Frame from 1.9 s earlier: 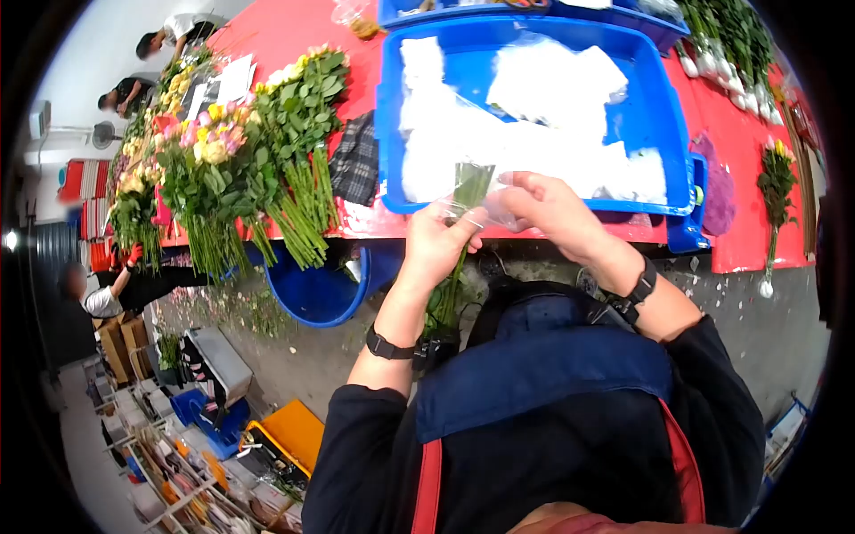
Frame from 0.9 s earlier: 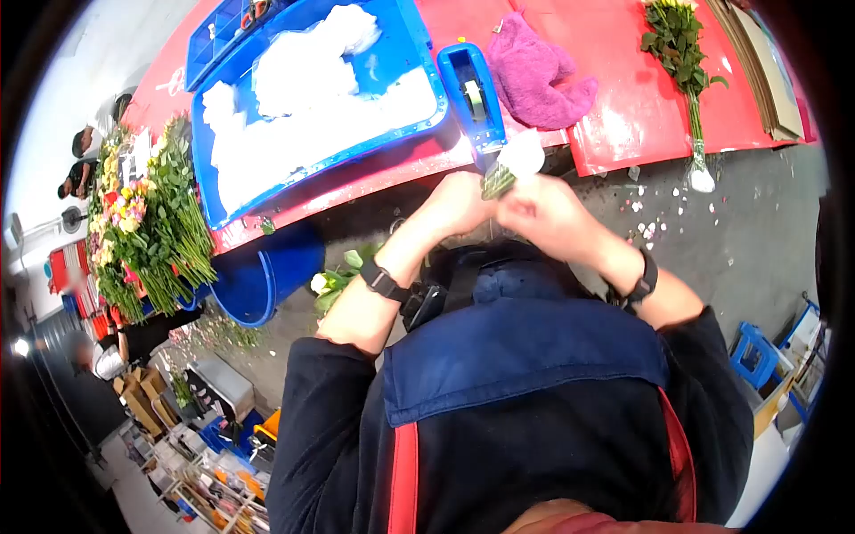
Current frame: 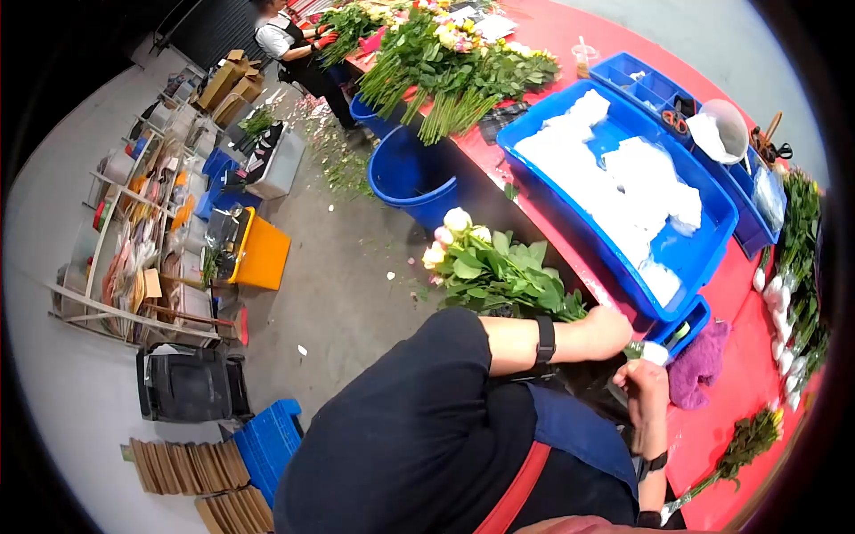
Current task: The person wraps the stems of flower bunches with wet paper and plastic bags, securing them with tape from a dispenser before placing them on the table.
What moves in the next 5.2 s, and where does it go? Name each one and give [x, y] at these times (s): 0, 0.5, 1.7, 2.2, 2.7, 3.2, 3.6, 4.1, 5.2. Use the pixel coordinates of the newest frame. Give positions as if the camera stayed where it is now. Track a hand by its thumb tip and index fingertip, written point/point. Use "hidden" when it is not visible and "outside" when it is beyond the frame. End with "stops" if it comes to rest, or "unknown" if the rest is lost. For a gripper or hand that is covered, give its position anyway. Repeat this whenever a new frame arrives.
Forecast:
pink and cream rose bunch: [528, 287] [504, 297] [741, 442] [743, 420] [740, 408] stops
mixed pastel rose bunch: [500, 63] [500, 63] [500, 63] [500, 63] [492, 61] [479, 36] [520, 68] [560, 124] [580, 89]
clear plastic bag: [651, 354] [648, 368] hidden hidden [671, 483] stops
left hand: [615, 340]/[611, 337] [596, 367]/[589, 359] [672, 377]/[687, 370] [493, 130]/[492, 131] [497, 98]/[488, 92] [497, 66]/[496, 69] [515, 172]/[533, 147] [551, 193]/[536, 193] [571, 154]/[566, 157]
right hand: [631, 366]/[623, 372] [630, 360]/[627, 342] [687, 482]/[690, 484] [695, 463]/[707, 464] [583, 179]/[587, 159] [473, 118]/[486, 121] [521, 194]/[532, 192] [586, 187]/[587, 187] [651, 223]/[657, 233]

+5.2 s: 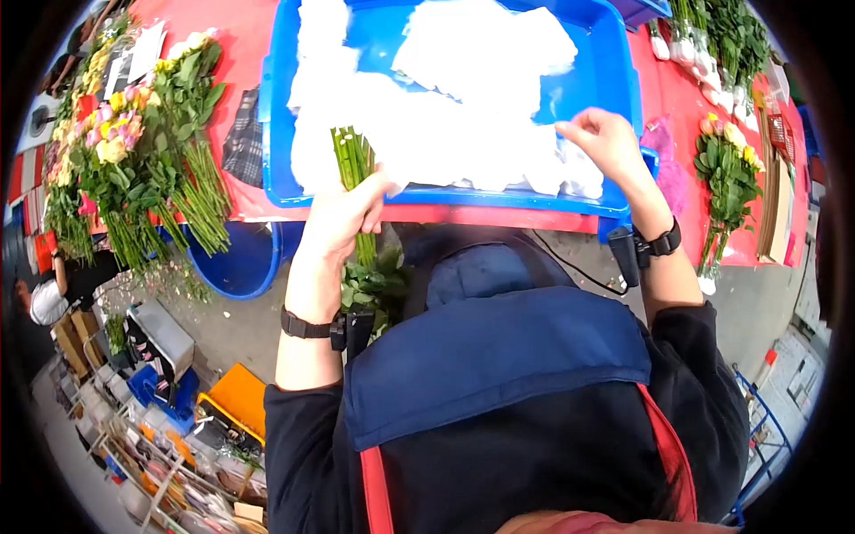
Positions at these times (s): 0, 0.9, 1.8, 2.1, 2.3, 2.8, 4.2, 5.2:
mixed pastel rose bunch: [366, 240] [429, 238] [424, 277] [387, 270] [383, 272] [452, 253] [508, 273] [504, 261]
white wet paper sheet: [548, 150] [579, 93] [435, 142] [409, 151] [407, 147] [449, 142] [494, 148] [523, 140]
left hand: [388, 174]/[385, 182] [447, 164]/[428, 180] [391, 177]/[419, 195] [349, 167]/[385, 186] [349, 168]/[387, 190] [426, 157]/[443, 170] [470, 154]/[497, 191] [488, 161]/[495, 188]
right hand: [551, 136]/[563, 136] [586, 100]/[582, 77] [467, 121]/[463, 110] [454, 181]/[457, 170] [472, 182]/[476, 176] [476, 153]/[470, 152] [507, 183]/[466, 121] [574, 103]/[551, 99]

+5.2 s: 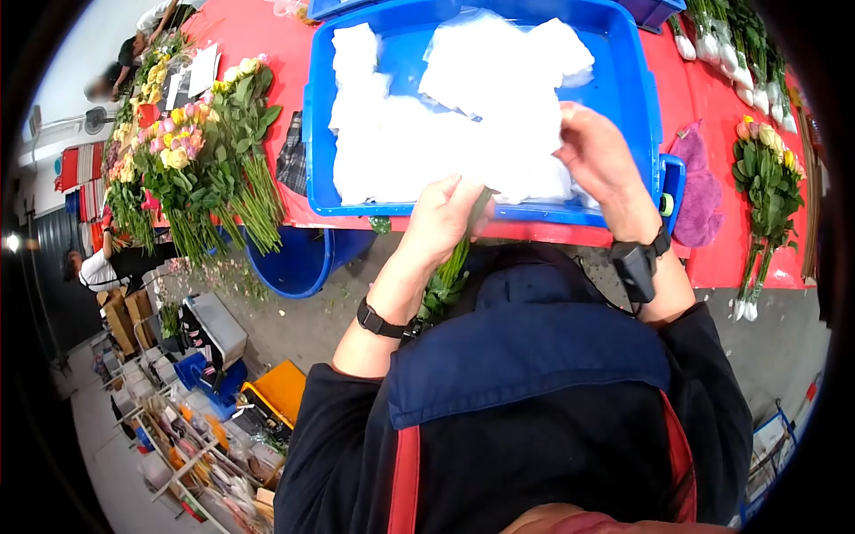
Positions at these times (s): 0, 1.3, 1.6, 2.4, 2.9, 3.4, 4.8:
mixed pastel rose bunch: [454, 260] [417, 267] [375, 254] [427, 266] [439, 292] [401, 293] [367, 330]
white wet paper sheet: [514, 154] [442, 152] [390, 154] [436, 149] [449, 175] [408, 177] [374, 222]
clear plastic bag: hidden hidden [456, 83] [518, 133] [507, 160] [477, 192] [399, 258]
left hand: [477, 175]/[490, 200] [430, 185]/[447, 199] [391, 171]/[405, 179] [439, 172]/[445, 177] [456, 201]/[462, 199] [417, 207]/[418, 207] [375, 238]/[379, 226]
right hand: [566, 112]/[544, 111] [416, 171]/[408, 173] [438, 117]/[444, 110] [514, 158]/[522, 158] [519, 163]/[517, 159] [504, 159]/[511, 160] [411, 295]/[419, 282]

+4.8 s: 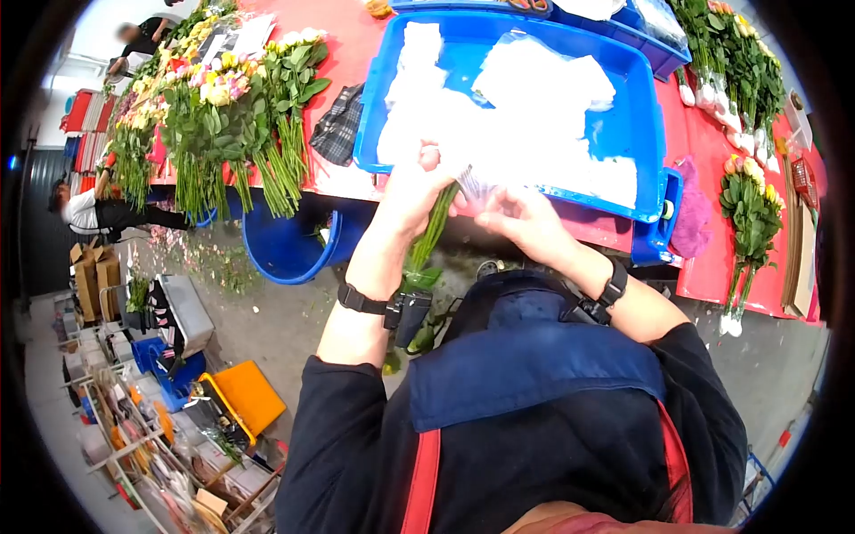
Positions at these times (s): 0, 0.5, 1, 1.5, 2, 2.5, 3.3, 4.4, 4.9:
mixed pastel rose bunch: [422, 256] [476, 254] [556, 282] [588, 297] [673, 333] [596, 299] [640, 327] [788, 258] [788, 255]
white wet paper sheet: [461, 144] [521, 146] [581, 190] [620, 272] [655, 292] [622, 227] [632, 244] hidden [756, 327]
clear plastic bag: [484, 174] [527, 177] [613, 214] [653, 283] [700, 311] [660, 252] [678, 274] [757, 316] [757, 324]
strip of clear tape: hidden hidden hidden [671, 258] [679, 292] [652, 286] [664, 292] hidden hidden
left hand: [461, 156]/[461, 153] [509, 201]/[513, 184] [608, 251]/[602, 231] [636, 299]/[625, 290] [688, 333]/[674, 330] [641, 274]/[631, 268] [665, 310]/[650, 305] [714, 271]/[726, 260] [671, 266]/[685, 245]
right hand: [474, 225]/[479, 218] [489, 244]/[481, 226] [582, 261]/[581, 263] [676, 261]/[674, 260] [687, 284]/[693, 267] [664, 305]/[659, 314] [669, 304]/[665, 295] [767, 302]/[767, 305] [753, 280]/[757, 281]

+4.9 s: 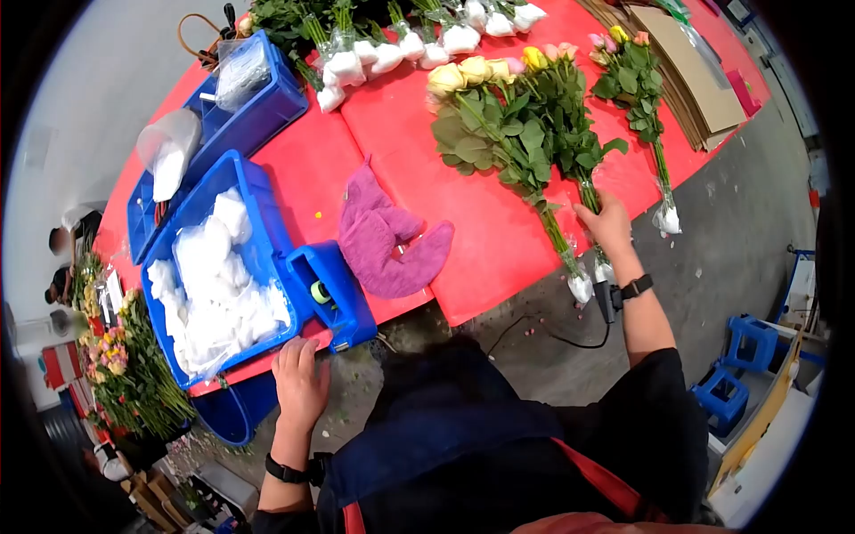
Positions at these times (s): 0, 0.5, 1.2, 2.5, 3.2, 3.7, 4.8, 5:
yellow rose bunch with dark leaves: [577, 150] [619, 114] hidden [519, 142] stops
pink and yellow rose bunch: hidden hidden [137, 388] [169, 442] [214, 408] [211, 399] [210, 394] [207, 390]
white wet paper sheet: hidden hidden hidden [188, 362] [251, 305] [184, 333] [176, 337] [171, 336]
left hand: [324, 367]/[315, 343] [284, 389]/[272, 376] [156, 400]/[157, 399] [189, 445]/[186, 435] [216, 379]/[217, 380] [212, 354]/[212, 363] [205, 348]/[216, 355] [199, 344]/[215, 349]
right hand: [587, 200]/[601, 189] [625, 168]/[627, 152] [258, 321]/[255, 296] [199, 427]/[201, 417] [279, 304]/[281, 298] [204, 304]/[208, 300] [203, 324]/[202, 304] [193, 348]/[190, 331]

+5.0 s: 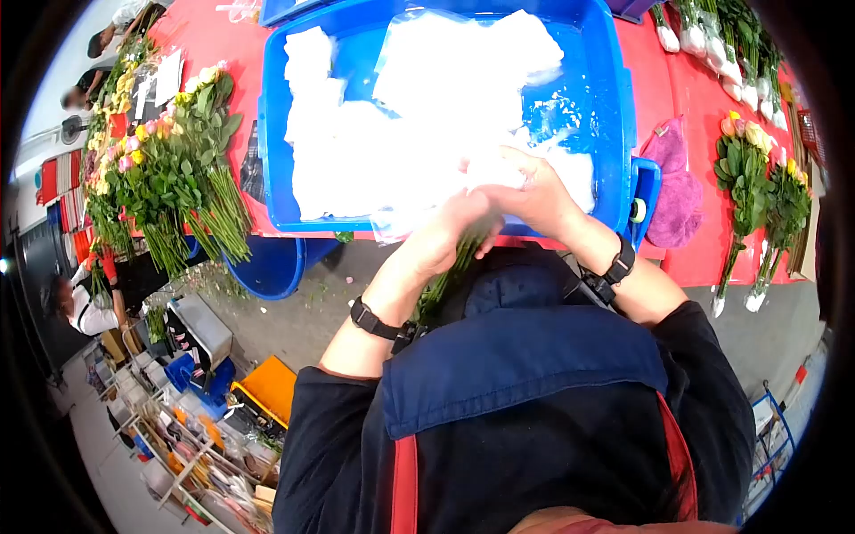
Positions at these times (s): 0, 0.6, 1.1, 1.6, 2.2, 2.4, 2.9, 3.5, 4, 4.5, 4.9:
pink and yellow rose bunch: [450, 274] [423, 288] [301, 284] [289, 290] [292, 279] [251, 286] [260, 303] [291, 294] [405, 319] [503, 333] [591, 358]
white wet paper sheet: [494, 167] [455, 170] [280, 171] [268, 209] [280, 197] [251, 202] [254, 220] [255, 198] [490, 254] [628, 314] [684, 356]
clear plastic bag: hidden hidden [350, 208] [397, 205] [348, 189] [310, 187] [276, 211] [302, 201] [483, 237] [609, 300] [666, 333]
strip of clear tape: hidden hidden hidden hidden hidden hidden hidden hidden hidden [632, 266] [642, 317]
left hand: [487, 195]/[504, 212] [454, 194]/[467, 201] [293, 173]/[313, 175] [292, 201]/[311, 207] [307, 205]/[315, 200] [281, 212]/[289, 200] [299, 229]/[293, 214] [290, 240]/[300, 219] [459, 283]/[453, 241] [583, 320]/[566, 310] [635, 363]/[623, 362]
right hand: [481, 199]/[465, 162] [448, 183]/[433, 166] [348, 219]/[374, 192] [420, 225]/[420, 216] [369, 162]/[374, 159] [334, 178]/[339, 173] [278, 246]/[275, 242] [298, 271]/[308, 265] [462, 286]/[460, 279] [636, 268]/[636, 268] [644, 336]/[650, 324]

